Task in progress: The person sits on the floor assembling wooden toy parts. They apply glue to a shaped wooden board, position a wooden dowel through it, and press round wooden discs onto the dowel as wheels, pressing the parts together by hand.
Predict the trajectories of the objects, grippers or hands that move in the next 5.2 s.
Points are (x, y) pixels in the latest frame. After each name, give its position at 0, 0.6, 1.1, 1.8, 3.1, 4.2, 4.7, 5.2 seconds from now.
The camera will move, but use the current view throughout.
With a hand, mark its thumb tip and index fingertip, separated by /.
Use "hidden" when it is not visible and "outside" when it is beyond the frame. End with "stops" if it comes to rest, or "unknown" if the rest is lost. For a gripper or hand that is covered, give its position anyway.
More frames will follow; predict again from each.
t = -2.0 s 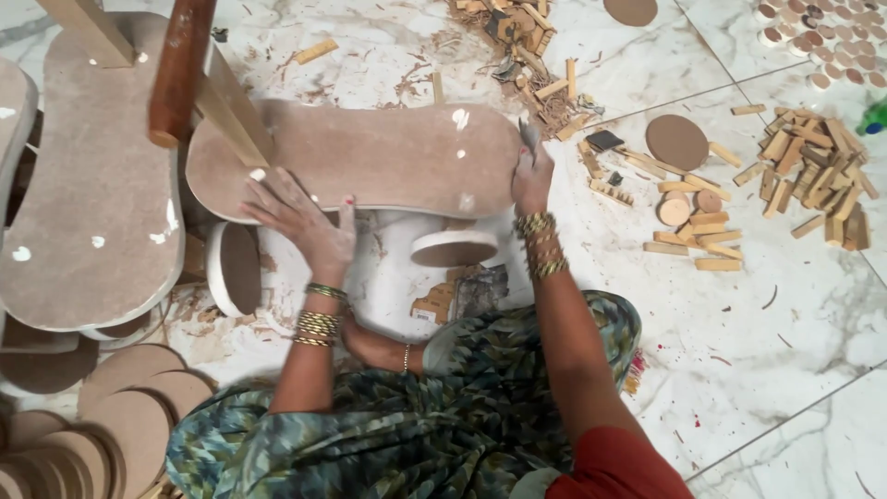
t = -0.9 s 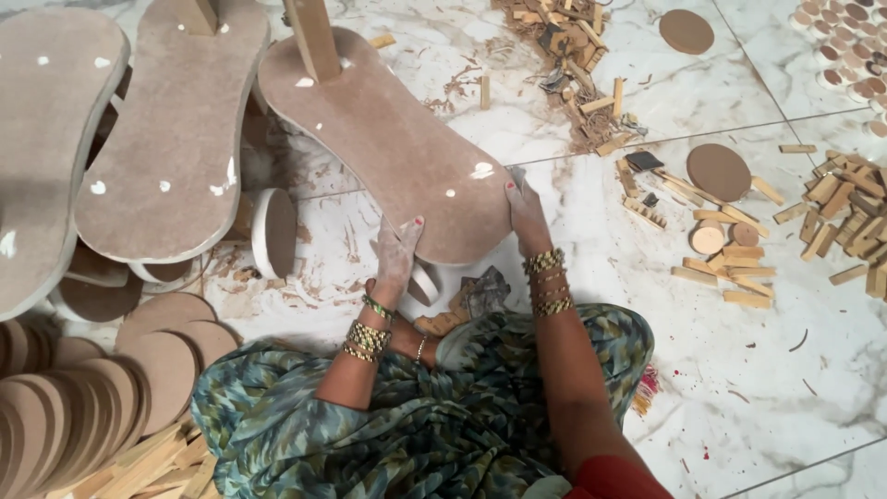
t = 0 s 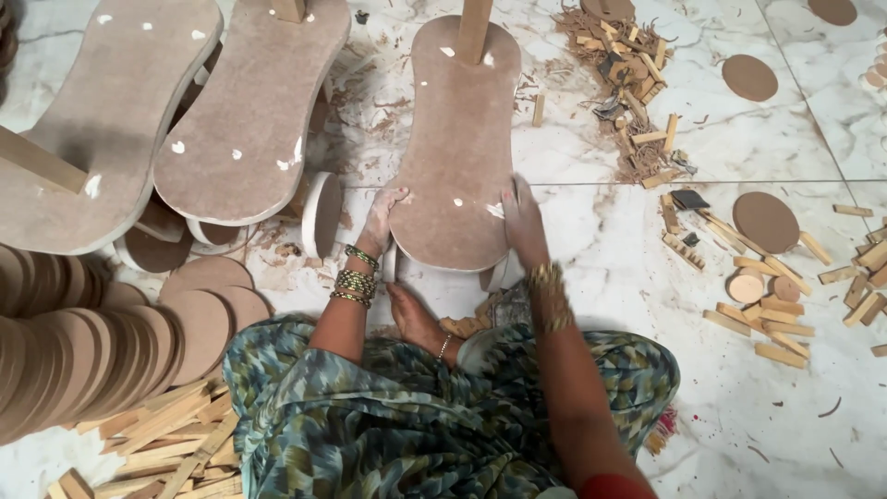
wooden toy scooter with brown handlebar: (462, 146) (456, 150) (446, 161) (443, 152) stops
small folded sandpaper piece: (516, 186) (510, 166) (502, 181) (492, 81) (476, 229) hidden hidden hidden
left hand: (406, 185)/(420, 178) (397, 200)/(410, 178) (385, 218)/(398, 208) (421, 193)/(380, 156) (417, 196)/(385, 165) stops
right hand: (506, 189)/(516, 168) (495, 167)/(507, 143) (491, 189)/(496, 172) (462, 78)/(501, 56) (477, 247)/(489, 210) (460, 209)/(458, 193) (470, 213)/(470, 197) (467, 217)/(466, 205)

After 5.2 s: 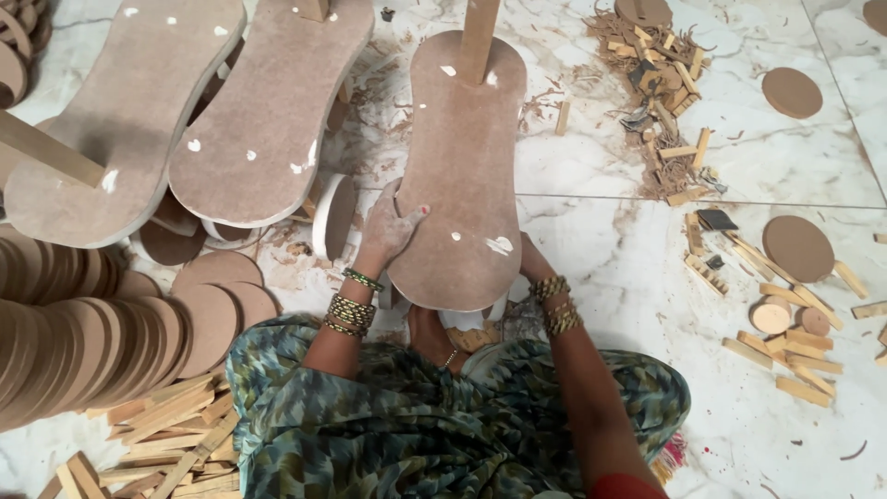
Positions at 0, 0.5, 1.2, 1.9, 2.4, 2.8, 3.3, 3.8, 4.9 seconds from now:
wooden toy scooter with brown handlebar: (462, 169) (462, 169) (460, 168) (460, 168) (462, 167) (460, 166) (462, 153) (464, 130) (521, 157)
small folded sandpaper piece: hidden hidden hidden hidden (522, 235) (505, 186) (507, 230) (520, 207) hidden
left hand: (425, 209)/(402, 180) (410, 212)/(413, 206) (408, 210)/(414, 207) (404, 209)/(412, 207) (403, 203)/(412, 205) (399, 215)/(406, 206) (406, 198)/(412, 189) (444, 188)/(425, 171) (405, 170)/(372, 133)
right hand: (482, 235)/(482, 221) (477, 225)/(470, 223) (489, 236)/(495, 223) (492, 249)/(496, 233) (529, 232)/(515, 216) (505, 196)/(506, 166) (497, 246)/(502, 216) (508, 222)/(521, 191) (593, 249)/(589, 211)

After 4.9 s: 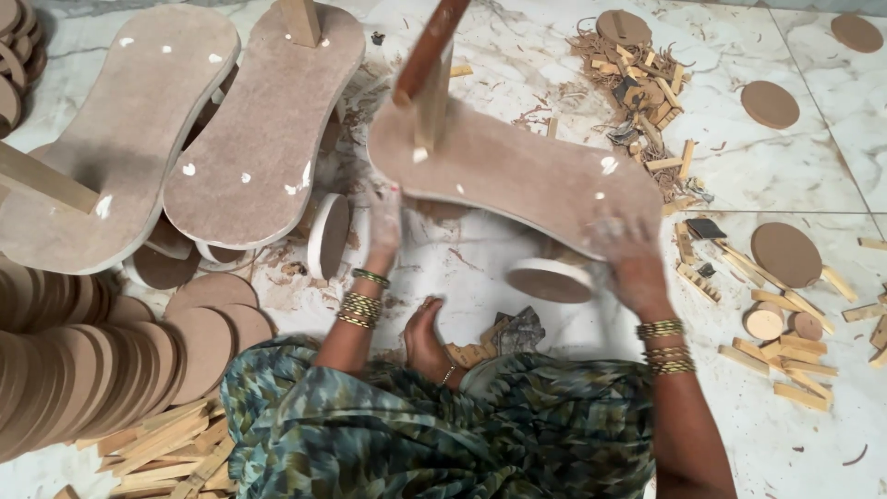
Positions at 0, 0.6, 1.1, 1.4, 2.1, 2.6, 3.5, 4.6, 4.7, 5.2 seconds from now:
wooden toy scooter with brown handlebar: (513, 173) (526, 199) (522, 207) (520, 209) (527, 209) (524, 210) (514, 214) (507, 200) (506, 199) (488, 202)
small folded sandpaper piece: hidden hidden hidden hidden (594, 214) (632, 240) (610, 244) (596, 223) (611, 230) (607, 217)
left hand: (400, 190)/(366, 155) (388, 181)/(387, 165) (400, 216)/(380, 199) (400, 229)/(385, 211) (480, 234)/(443, 186) (473, 238)/(445, 205) (458, 249)/(430, 210) (464, 242)/(426, 205) (465, 237)/(416, 200) (437, 240)/(393, 198)
right hand: (588, 262)/(582, 224) (454, 256)/(452, 228) (475, 254)/(474, 233) (593, 238)/(605, 208) (568, 215)/(593, 189) (623, 234)/(640, 223) (600, 255)/(622, 226) (593, 241)/(603, 213) (606, 234)/(597, 211) (600, 234)/(596, 213)

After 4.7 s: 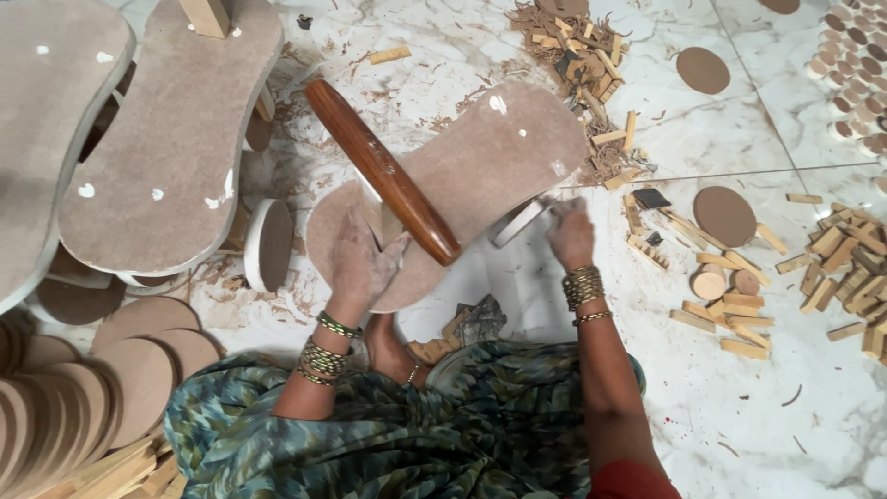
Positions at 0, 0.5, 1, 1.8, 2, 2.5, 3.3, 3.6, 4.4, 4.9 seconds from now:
wooden toy scooter with brown handlebar: (450, 190) (433, 194) (432, 199) (425, 206) stops
small folded sandpaper piece: (560, 209) (556, 196) (552, 208) (544, 231) (552, 224) (539, 243) (501, 261) (515, 249) (546, 220) (507, 234)
left hand: (411, 234)/(356, 199) (383, 239)/(331, 199) (378, 242)/(324, 196) (363, 249)/(328, 206) (366, 250)/(330, 199) (368, 248)/(342, 223) (370, 245)/(342, 223) (367, 247)/(345, 225) (367, 248)/(339, 218) (370, 250)/(338, 217)
right hand: (555, 214)/(545, 191) (550, 213)/(545, 193) (549, 217)/(543, 206) (541, 252)/(543, 226) (547, 242)/(545, 219) (537, 250)/(545, 228) (496, 276)/(502, 246) (513, 303)/(515, 267) (542, 234)/(538, 223) (504, 255)/(509, 245)

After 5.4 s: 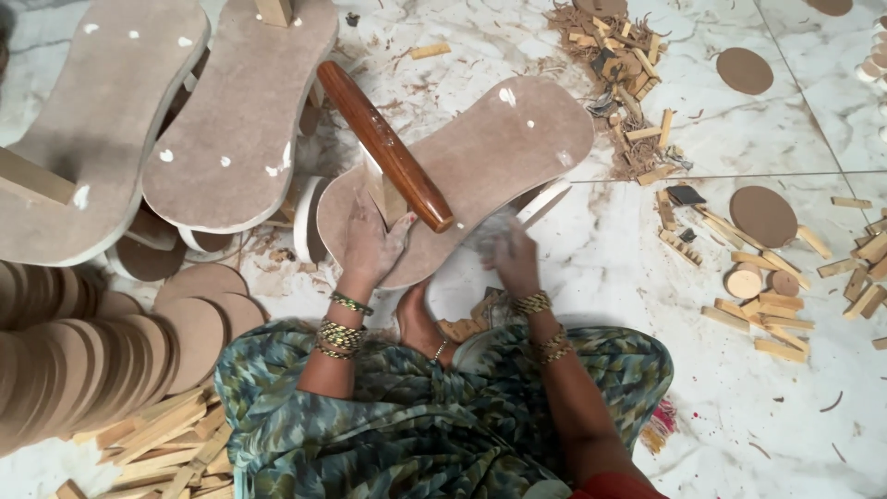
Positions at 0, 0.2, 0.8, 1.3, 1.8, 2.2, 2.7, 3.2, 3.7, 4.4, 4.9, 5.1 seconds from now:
wooden toy scooter with brown handlebar: (455, 177) (454, 178) (451, 174) (449, 174) (443, 156) (452, 137) (462, 119) (458, 113) (477, 135) (511, 166) stops
small folded sandpaper piece: (496, 229) (579, 179) (575, 166) (514, 202) (448, 253) (471, 205) (481, 214) (483, 194) (519, 216) (486, 277) (415, 198) (469, 193)
left hand: (411, 215)/(368, 179) (405, 218)/(375, 183) (405, 218)/(373, 184) (408, 217)/(378, 185) (415, 204)/(372, 179) (425, 178)/(381, 156) (445, 170)/(399, 155) (387, 156)/(366, 138) (401, 197)/(425, 196) (473, 291)/(464, 258) (420, 203)/(416, 196) (454, 203)/(457, 178)
right hand: (501, 235)/(498, 217) (565, 196)/(574, 174) (561, 168)/(573, 153) (512, 212)/(514, 195) (456, 261)/(454, 247) (477, 213)/(476, 203) (481, 220)/(483, 210) (482, 206)/(488, 194) (523, 218)/(526, 210) (500, 281)/(508, 271) (610, 223)/(609, 228) (574, 209)/(575, 204)

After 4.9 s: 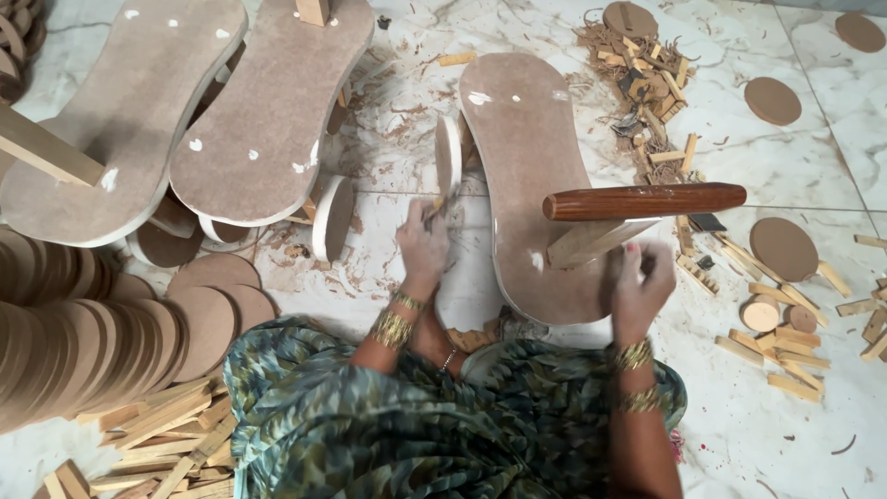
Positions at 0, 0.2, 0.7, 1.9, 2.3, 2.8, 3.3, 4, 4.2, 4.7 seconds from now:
small folded sandpaper piece: (437, 207) (492, 205) (472, 137) (496, 224) (490, 272) (477, 134) (479, 142) (489, 172) (484, 193) (436, 194)
left hand: (441, 211)/(438, 204) (476, 214)/(481, 190) (464, 169)/(471, 138) (478, 243)/(487, 212) (472, 288)/(474, 256) (462, 139)/(464, 104) (465, 139)/(462, 111) (472, 178)/(483, 141) (456, 213)/(480, 172) (421, 213)/(435, 177)
right hand: (633, 247)/(632, 251) (595, 229)/(596, 224) (583, 248)/(590, 238) (582, 241)/(591, 246) (582, 241)/(591, 233) (579, 242)/(588, 221) (576, 244)/(582, 225) (565, 250)/(610, 223) (547, 239)/(615, 233) (565, 257)/(627, 230)

